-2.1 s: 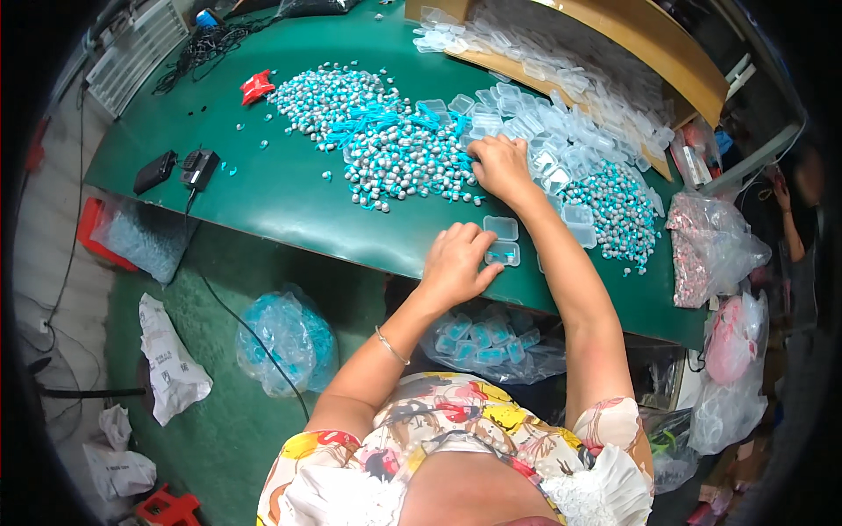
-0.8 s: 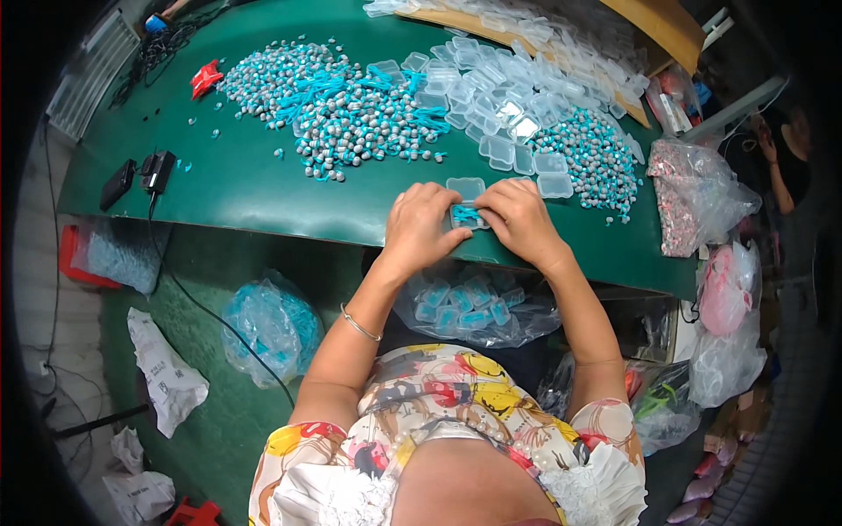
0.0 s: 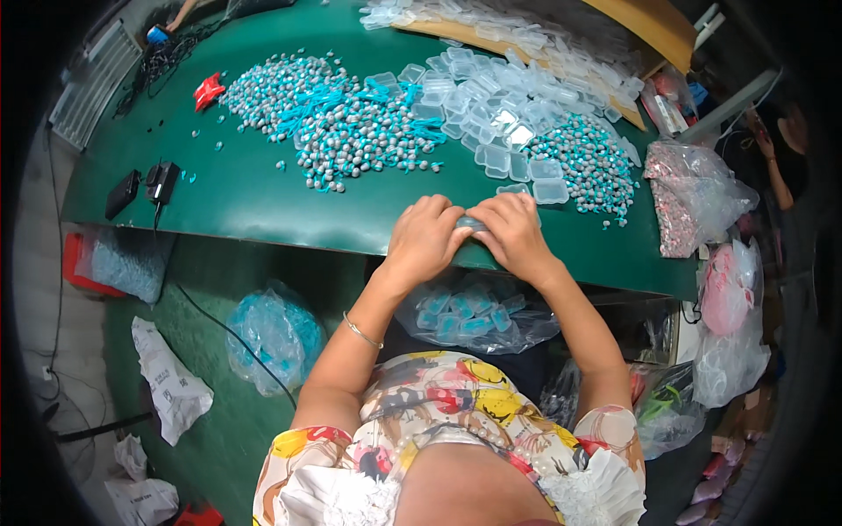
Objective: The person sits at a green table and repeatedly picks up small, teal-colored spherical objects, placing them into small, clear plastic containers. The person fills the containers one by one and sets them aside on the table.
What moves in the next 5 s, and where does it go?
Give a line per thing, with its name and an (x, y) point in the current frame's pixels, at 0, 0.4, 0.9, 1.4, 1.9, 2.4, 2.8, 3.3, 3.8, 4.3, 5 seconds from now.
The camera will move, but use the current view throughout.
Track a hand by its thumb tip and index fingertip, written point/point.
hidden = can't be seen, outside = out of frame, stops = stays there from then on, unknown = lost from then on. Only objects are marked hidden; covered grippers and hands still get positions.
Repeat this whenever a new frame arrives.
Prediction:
clear hinged plastic case: (470, 224) (472, 246) hidden hidden hidden hidden hidden hidden hidden hidden hidden
clear hinged plastic case: hidden hidden (486, 192) (468, 222) (468, 222) (468, 222) (471, 223) (472, 224) (466, 222) (472, 226) (474, 230)
small teal cord bundle: (470, 225) (472, 247) hidden hidden hidden hidden hidden hidden hidden hidden hidden
small teal cord bundle: hidden hidden hidden hidden hidden hidden (436, 134) (474, 176) (464, 230) (472, 230) (471, 236)
left hand: (466, 231)/(461, 211) (464, 247)/(456, 242) (440, 188)/(436, 176) (442, 171)/(439, 165) (436, 203)/(434, 197) (457, 237)/(456, 229) (466, 252)/(462, 219) (464, 254)/(462, 221) (463, 253)/(459, 220) (467, 250)/(461, 209) (464, 250)/(462, 211)
right hand: (477, 233)/(473, 213) (478, 219)/(476, 205) (492, 216)/(495, 213) (536, 158)/(536, 156) (532, 152)/(535, 145) (474, 241)/(474, 234) (451, 150)/(449, 141) (486, 186)/(489, 178) (484, 237)/(479, 228) (483, 215)/(482, 198) (501, 250)/(493, 233)

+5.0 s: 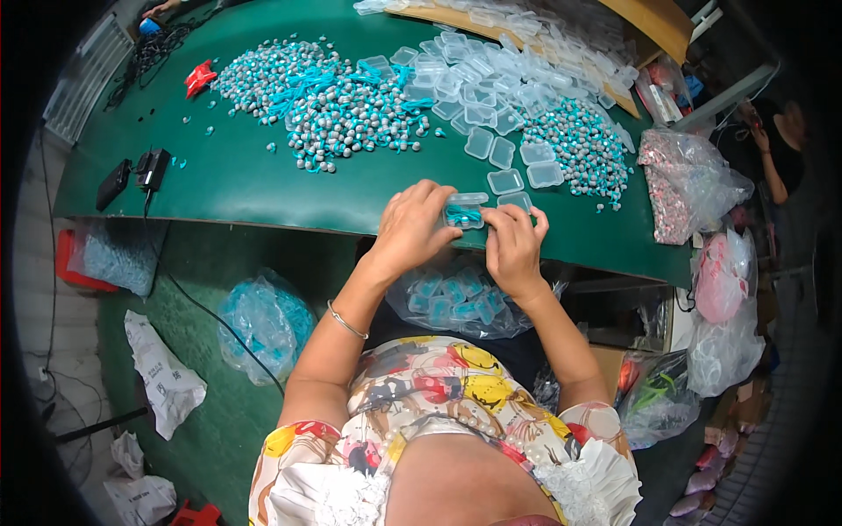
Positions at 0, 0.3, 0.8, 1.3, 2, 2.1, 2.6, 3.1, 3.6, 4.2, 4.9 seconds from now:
clear hinged plastic case: (466, 210) (468, 213) (468, 222) (472, 204) (473, 230) (471, 229) (473, 228) (460, 214) (465, 213) (473, 224) (483, 254)
small teal cord bundle: (463, 216) (466, 217) (468, 224) (472, 206) (473, 231) (471, 230) (473, 229) (465, 220) (469, 219) (473, 225) (483, 255)
left hand: (456, 230)/(454, 190) (455, 231)/(455, 195) (460, 232)/(453, 206) (461, 218)/(448, 197) (465, 235)/(462, 214) (462, 235)/(458, 214) (467, 238)/(466, 217) (461, 239)/(453, 197) (466, 233)/(459, 193) (472, 234)/(466, 211) (477, 267)/(476, 245)
right hand: (493, 231)/(486, 213) (498, 234)/(491, 216) (471, 233)/(472, 208) (476, 223)/(487, 189) (479, 240)/(483, 217) (475, 240)/(482, 217) (473, 245)/(482, 218) (472, 234)/(489, 196) (480, 230)/(490, 216) (479, 237)/(483, 211) (482, 267)/(489, 241)

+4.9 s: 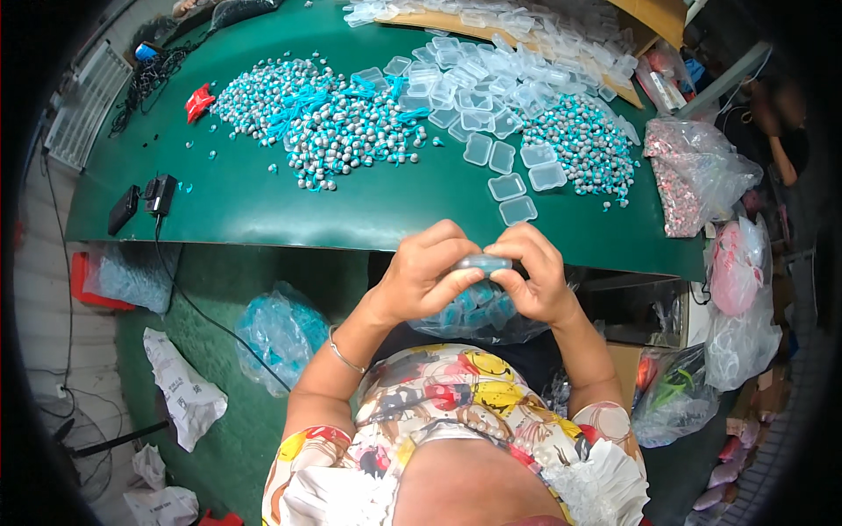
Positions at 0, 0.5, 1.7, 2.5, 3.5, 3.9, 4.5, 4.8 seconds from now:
clear hinged plastic case: (484, 264) (489, 281) hidden hidden hidden hidden hidden hidden
clear hinged plastic case: (512, 199) (510, 196) (486, 207) (486, 207) (451, 202) stops
small teal cord bundle: (484, 266) (489, 282) hidden hidden hidden hidden hidden hidden
small teal cord bundle: hidden hidden hidden hidden (393, 88) (405, 86) (444, 211) (450, 211)
left hand: (478, 278)/(477, 256) (482, 296)/(484, 273) (424, 176)/(429, 167) (473, 227)/(479, 218) (444, 233)/(439, 199) stops
right hand: (484, 277)/(490, 251) (516, 227)/(516, 207) (523, 139)/(527, 140) (500, 224)/(496, 217) (410, 93)/(395, 89) (421, 98)/(421, 88) (462, 216)/(460, 208) (464, 189)/(459, 172)

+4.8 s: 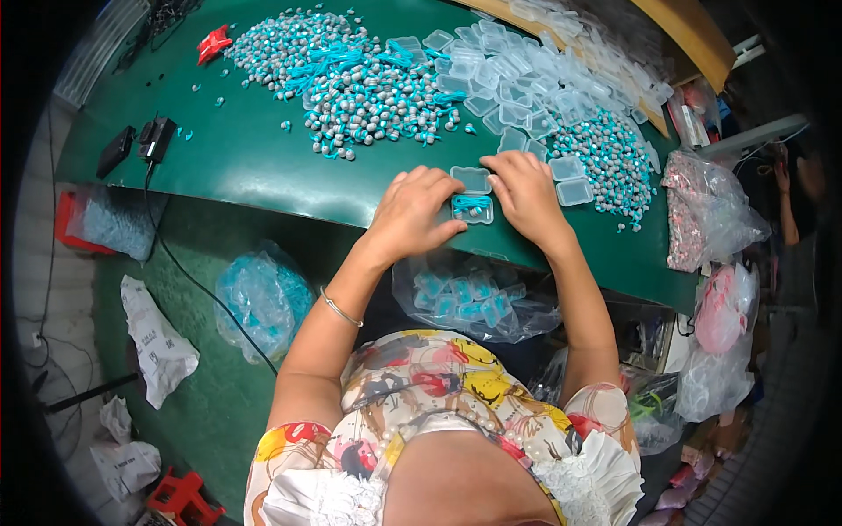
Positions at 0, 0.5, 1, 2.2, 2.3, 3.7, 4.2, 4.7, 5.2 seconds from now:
clear hinged plastic case: (522, 145) (522, 145) (522, 145) (490, 192) (489, 195) (496, 198) stops
small teal cord bundle: hidden hidden hidden hidden hidden hidden (449, 99) (443, 94) (488, 145)
left hand: (460, 227)/(460, 192) (461, 225)/(451, 200) (452, 221)/(451, 194) (468, 153)/(470, 139) (464, 139)/(465, 124) (491, 216)/(493, 201) (486, 228)/(486, 199) unknown
right hand: (488, 183)/(486, 165) (488, 193)/(493, 183) (482, 226)/(484, 208) (490, 197)/(496, 189) (484, 201)/(490, 193) (503, 214)/(504, 210) (467, 107)/(463, 96) (460, 98)/(453, 93) (504, 155)/(504, 147)

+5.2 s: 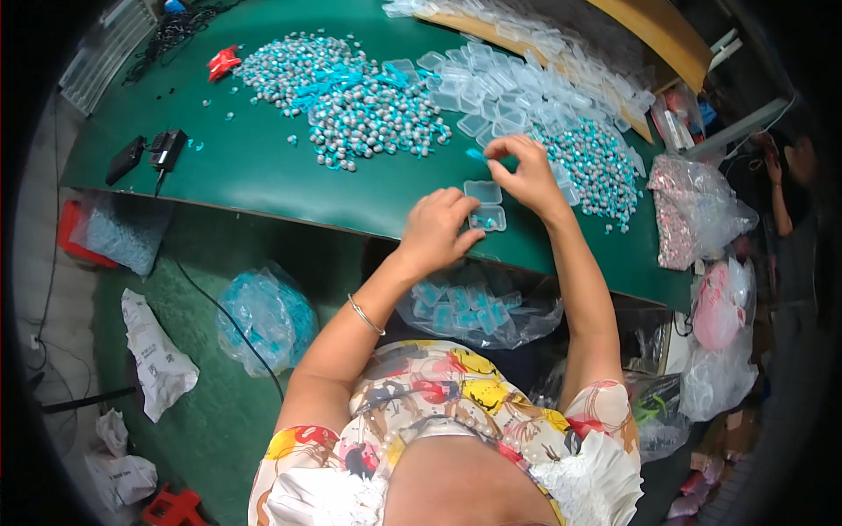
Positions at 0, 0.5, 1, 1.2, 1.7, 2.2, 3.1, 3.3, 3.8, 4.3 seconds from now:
clear hinged plastic case: (564, 184) (564, 184) (564, 184) (564, 184) (564, 184) (564, 184) (552, 181) (544, 176) (486, 202) (488, 199)
small teal cord bundle: (476, 155) (479, 215) (486, 215) (484, 215) (485, 216) (490, 223) hidden hidden hidden hidden
left hand: (478, 232)/(476, 206) (476, 232)/(474, 204) (478, 233)/(474, 206) (476, 235)/(472, 207) (476, 231)/(473, 204) (480, 231)/(480, 205) (482, 290)/(470, 280) (487, 289)/(487, 271) (426, 166)/(426, 156) (413, 178)/(413, 169)
right hand: (492, 165)/(492, 157) (497, 215)/(493, 209) (511, 223)/(505, 210) (510, 229)/(500, 213) (504, 195)/(498, 175) (497, 236)/(497, 212) (541, 196)/(552, 170) (532, 192)/(544, 170) (466, 227)/(483, 199) (448, 228)/(466, 199)

